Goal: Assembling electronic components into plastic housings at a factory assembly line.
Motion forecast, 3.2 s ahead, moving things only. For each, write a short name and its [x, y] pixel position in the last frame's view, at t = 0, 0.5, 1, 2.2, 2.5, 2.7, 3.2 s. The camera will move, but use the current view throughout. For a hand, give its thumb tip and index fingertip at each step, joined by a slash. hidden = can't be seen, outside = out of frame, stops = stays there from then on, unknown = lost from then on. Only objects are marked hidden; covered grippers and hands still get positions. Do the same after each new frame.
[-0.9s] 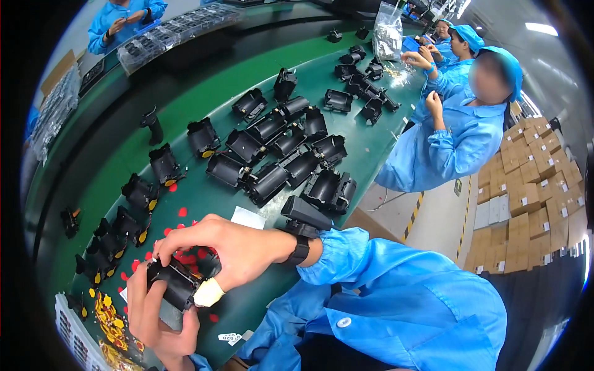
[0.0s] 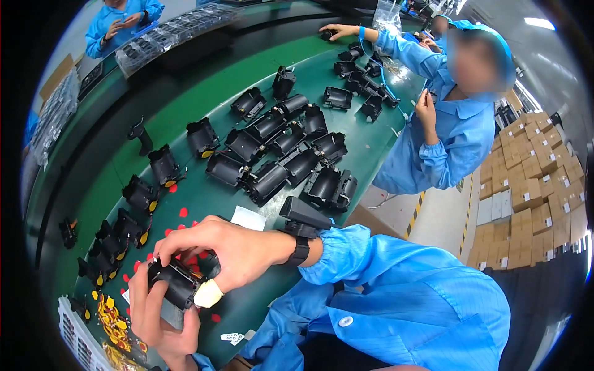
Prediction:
black plastic housing: [174, 284] [184, 281] [185, 274] [164, 270] [164, 261] [146, 225] [164, 179]
small electronic component with metal parts: [187, 270] [197, 259] [196, 253] [191, 260] [179, 243] [179, 208] [207, 151]
left hand: [185, 310]/[162, 283] [199, 297]/[173, 270] [202, 291]/[177, 263] [179, 292]/[158, 275] [179, 277]/[157, 262] [176, 256]/[154, 236] [167, 217]/[159, 192]
right hand: [205, 305]/[170, 264] [211, 296]/[172, 249] [209, 287]/[173, 244] [196, 283]/[175, 261] [191, 238]/[180, 230] [191, 201]/[183, 189] [224, 143]/[221, 132]

